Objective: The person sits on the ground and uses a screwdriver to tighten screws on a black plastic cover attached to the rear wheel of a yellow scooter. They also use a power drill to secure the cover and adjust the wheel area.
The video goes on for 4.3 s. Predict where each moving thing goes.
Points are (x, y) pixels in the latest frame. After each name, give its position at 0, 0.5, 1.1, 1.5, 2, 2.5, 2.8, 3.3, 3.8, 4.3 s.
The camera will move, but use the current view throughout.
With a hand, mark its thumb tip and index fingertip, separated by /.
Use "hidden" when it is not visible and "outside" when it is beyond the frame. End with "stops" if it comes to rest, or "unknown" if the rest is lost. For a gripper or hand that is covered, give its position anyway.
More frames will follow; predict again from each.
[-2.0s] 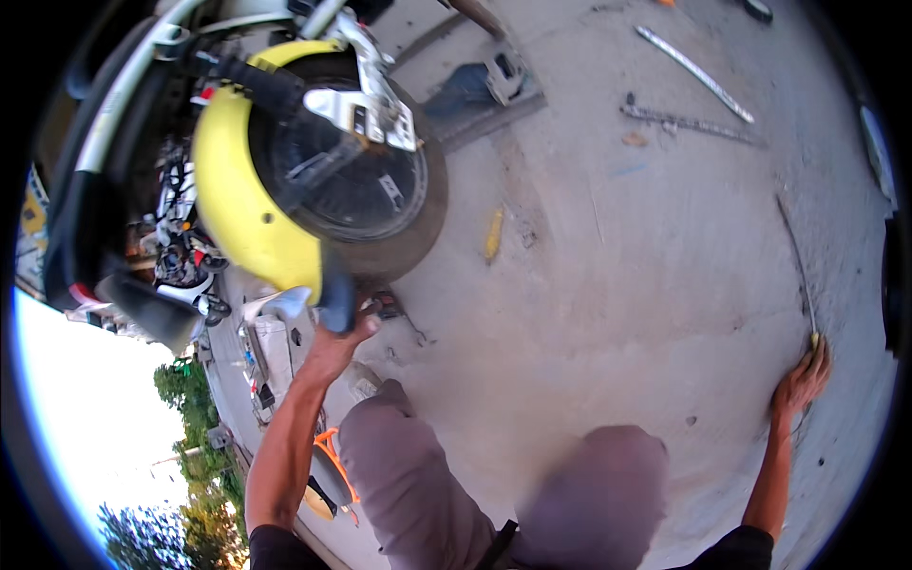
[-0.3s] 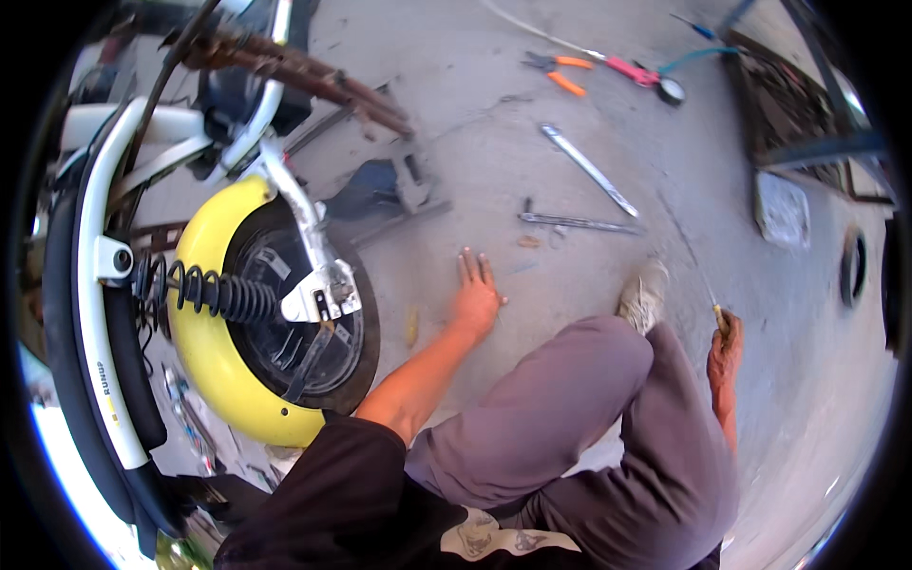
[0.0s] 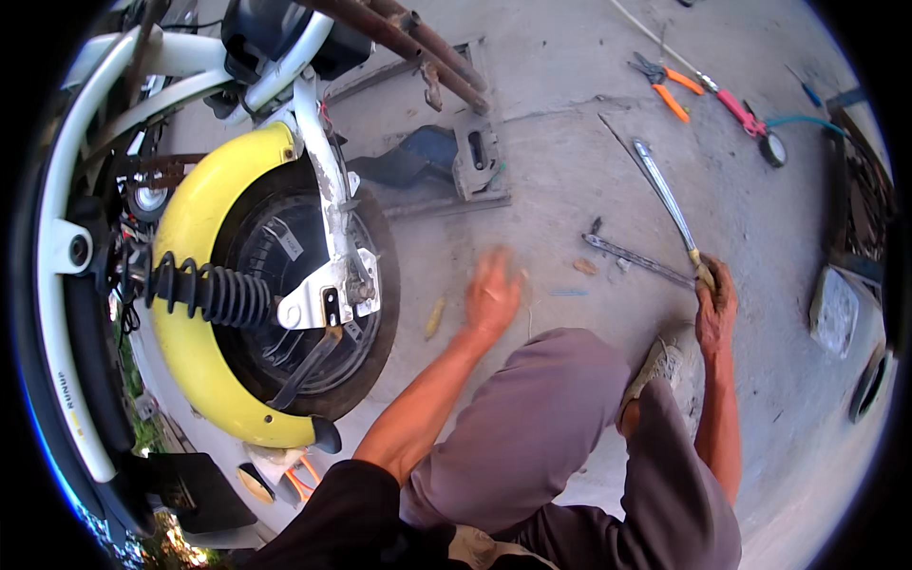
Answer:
long screwdriver with yellow handle: (665, 204) (566, 185) (594, 129) (587, 84) (563, 66) (583, 165) (576, 244) (570, 260) (563, 262) (562, 270)
grey slotted metal bracket plate: (477, 154) (475, 154) (522, 249) (513, 247) (492, 241) (411, 250) (405, 253) (404, 255) (406, 256) (406, 264)
left hand: (521, 277)/(498, 243) (459, 175)/(450, 175) (481, 275)/(472, 256) (460, 259)/(450, 238) (456, 284)/(463, 250) (397, 305)/(400, 270) (385, 314)/(384, 277) (384, 314)/(386, 278) (386, 313)/(390, 275) (391, 310)/(389, 275)
right hand: (706, 285)/(706, 261) (624, 248)/(629, 241) (553, 243)/(570, 232) (545, 259)/(572, 247) (535, 236)/(550, 216) (708, 285)/(712, 244) (715, 297)/(713, 272) (702, 300)/(693, 280) (689, 303)/(684, 277) (686, 314)/(677, 291)

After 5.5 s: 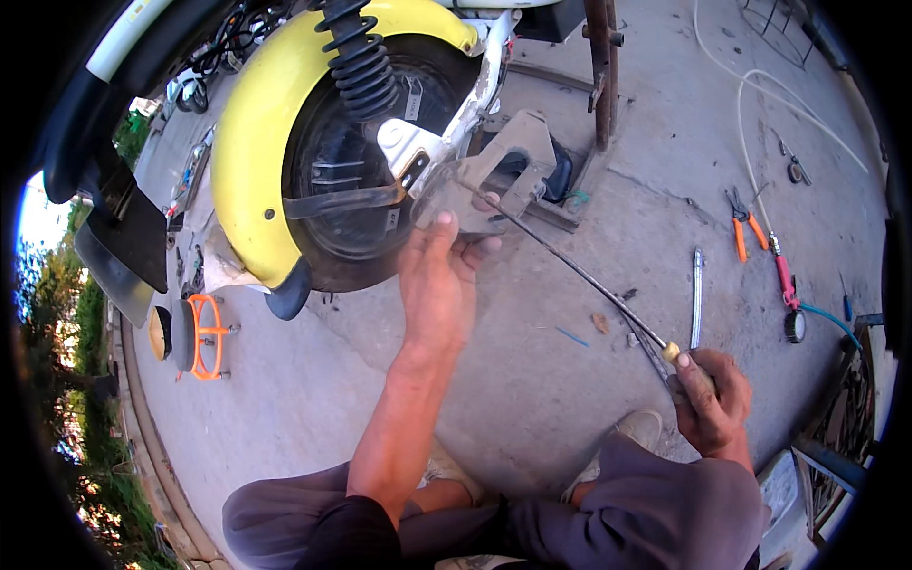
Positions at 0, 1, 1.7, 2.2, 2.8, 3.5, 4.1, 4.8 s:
long screwdriver with yellow handle: (596, 285) (589, 264) (601, 249) (597, 252) (613, 260) (608, 257) (619, 266) (708, 250)
grey slotted metal bracket plate: (489, 180) (468, 166) stops
left hand: (449, 209)/(462, 188) (432, 191)/(454, 172) (534, 200)/(566, 200) (528, 195)/(556, 204) (509, 195)/(549, 207) (442, 190)/(460, 174) (545, 236)/(551, 234) (556, 189)/(570, 171)
right hand: (677, 376)/(680, 357) (681, 365)/(683, 331) (719, 350)/(729, 305) (709, 357)/(724, 303) (718, 372)/(722, 322) (724, 357)/(720, 323) (708, 361)/(712, 309) (734, 353)/(742, 337)

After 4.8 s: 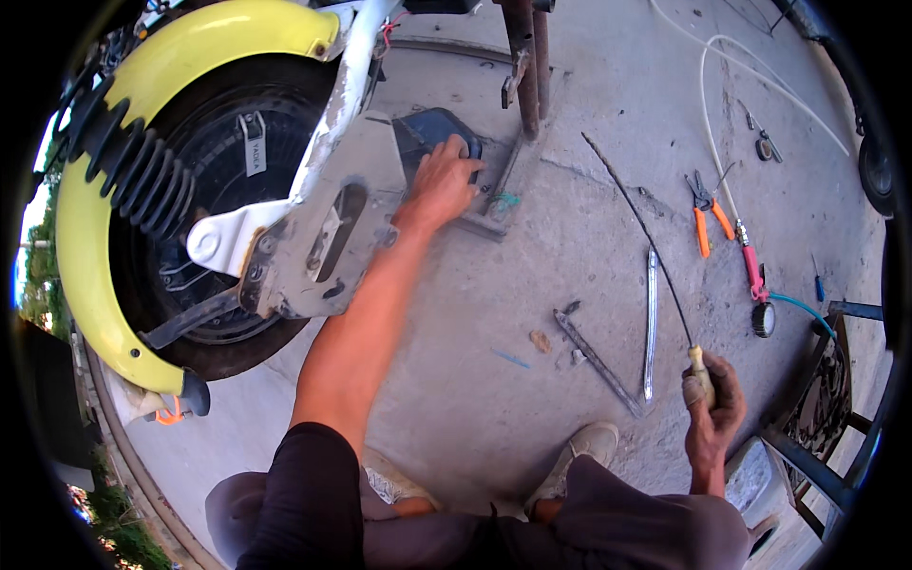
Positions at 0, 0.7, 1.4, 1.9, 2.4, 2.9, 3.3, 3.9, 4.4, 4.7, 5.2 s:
long screwdriver with yellow handle: (658, 259) (579, 266) (499, 384) (503, 394) (508, 394) (486, 387) (475, 378) (430, 442) (429, 422) (453, 423) (543, 323)
small metal screw: hidden (421, 277) (280, 347) (273, 358) (283, 350) (274, 283) (273, 269) hidden hidden hidden hidden
left hand: (470, 187)/(485, 164) (426, 275)/(427, 261) (257, 357)/(271, 335) (249, 367)/(265, 347) (258, 355)/(272, 334) (278, 311)/(280, 280) (285, 314)/(286, 275) (321, 310)/(381, 314) (344, 315)/(394, 305) (364, 314)/(415, 300) (449, 379)/(472, 378)
right hand: (689, 382)/(699, 361) (650, 407)/(658, 365) (644, 463)/(658, 430) (656, 456)/(665, 451) (663, 469)/(664, 434) (644, 462)/(648, 444) (632, 458)/(635, 425) (645, 463)/(621, 439) (649, 493)/(674, 426) (645, 470)/(663, 433) (690, 440)/(683, 410)

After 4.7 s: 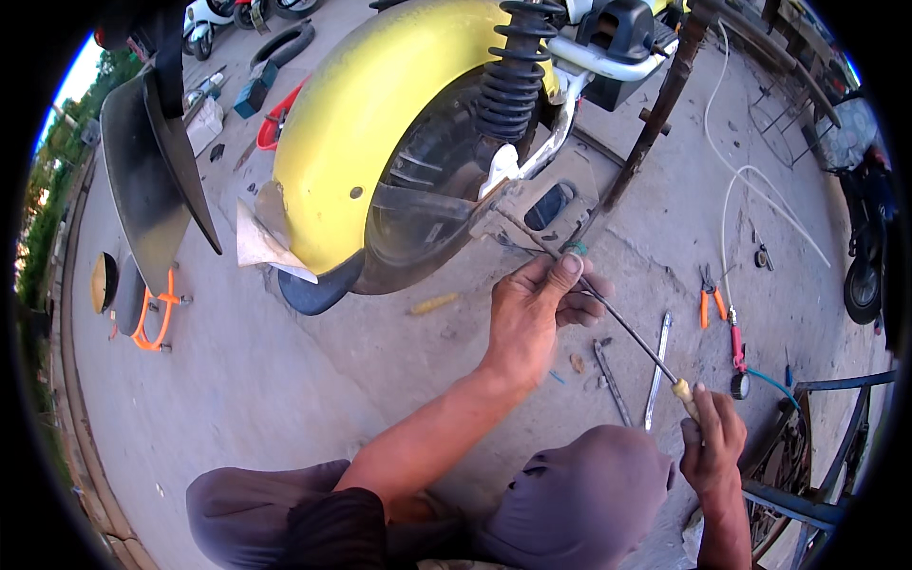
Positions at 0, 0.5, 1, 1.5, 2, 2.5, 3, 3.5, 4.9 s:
long screwdriver with yellow handle: (624, 325) (639, 308) (650, 287) (697, 292) (747, 394) (690, 395) (628, 394) stops
cordless power drill (impact wrench): hidden hidden (298, 214) (315, 198) (332, 224) (359, 368) (527, 401) (645, 414) (625, 332)
left hand: (571, 258)/(589, 265) (591, 324)/(588, 338) (321, 344)/(310, 332) (330, 221)/(317, 208) (340, 236)/(335, 232) (390, 359)/(375, 339) (516, 435)/(504, 396) (468, 237)/(472, 234) (460, 209)/(450, 214)
right hand: (686, 422)/(701, 387) (712, 402)/(706, 386) (716, 393)/(704, 381) (729, 370)/(712, 381) (741, 420)/(750, 406) (531, 377)/(531, 350) (511, 376)/(514, 365) (612, 432)/(616, 399) (584, 358)/(592, 333)

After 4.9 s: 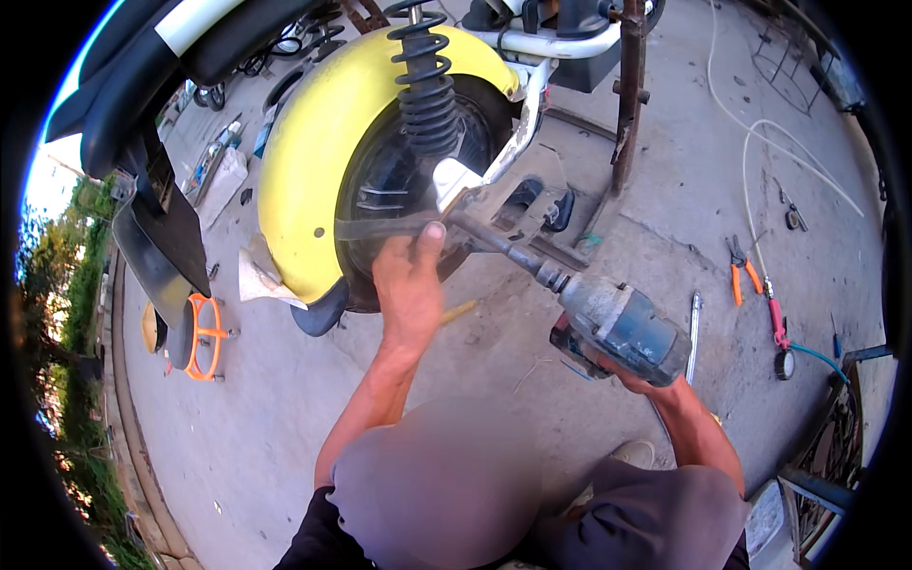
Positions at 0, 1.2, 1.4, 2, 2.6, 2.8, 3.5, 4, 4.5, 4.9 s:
black plastic cover: (553, 208) (553, 208) (553, 208) (553, 208) (553, 187) (580, 237) (641, 329) (595, 273) (553, 215) (519, 187)
cordless power drill (impact wrench): (610, 325) (625, 305) (617, 311) (694, 308) (700, 316) (706, 311) (714, 315) stops
left hand: (433, 223)/(434, 228) (432, 227)/(430, 221) (421, 229)/(418, 222) (525, 262)/(520, 261) (543, 220)/(538, 225) (552, 285)/(541, 288) (531, 355)/(535, 350) (512, 339)/(510, 310) (490, 278)/(478, 261) (467, 255)/(444, 247)
right hand: (587, 354)/(593, 327) (603, 334)/(605, 317) (602, 319)/(593, 299) (689, 322)/(704, 281) (692, 332)/(707, 286) (694, 326)/(709, 284) (617, 342)/(643, 299) (630, 222)/(635, 184) (589, 151)/(602, 116) (558, 130)/(564, 101)

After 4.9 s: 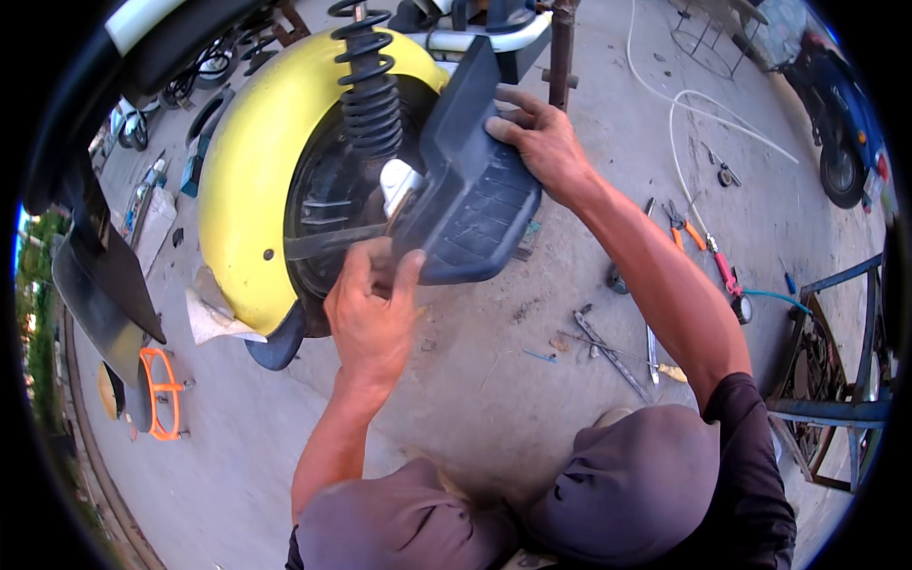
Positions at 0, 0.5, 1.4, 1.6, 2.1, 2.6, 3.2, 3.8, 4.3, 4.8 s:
black plastic cover: (465, 182) (462, 154) (437, 142) (438, 146) (415, 139) (412, 134) (411, 130) (401, 167) stops
left hand: (420, 258)/(395, 254) (457, 275)/(469, 211) (432, 261)/(447, 194) (435, 260)/(454, 194) (444, 239)/(456, 171) (447, 235)/(464, 167) (467, 221)/(462, 163) (532, 259)/(544, 227) (536, 354)/(535, 345) (546, 326)/(549, 323)
right hand: (493, 123)/(496, 94) (481, 119)/(483, 101) (535, 105)/(525, 86) (485, 116)/(479, 95) (557, 266)/(547, 261) (514, 219)/(492, 230) (560, 288)/(560, 288) (636, 394)/(646, 362) (675, 392)/(675, 377) (676, 414)/(676, 399)

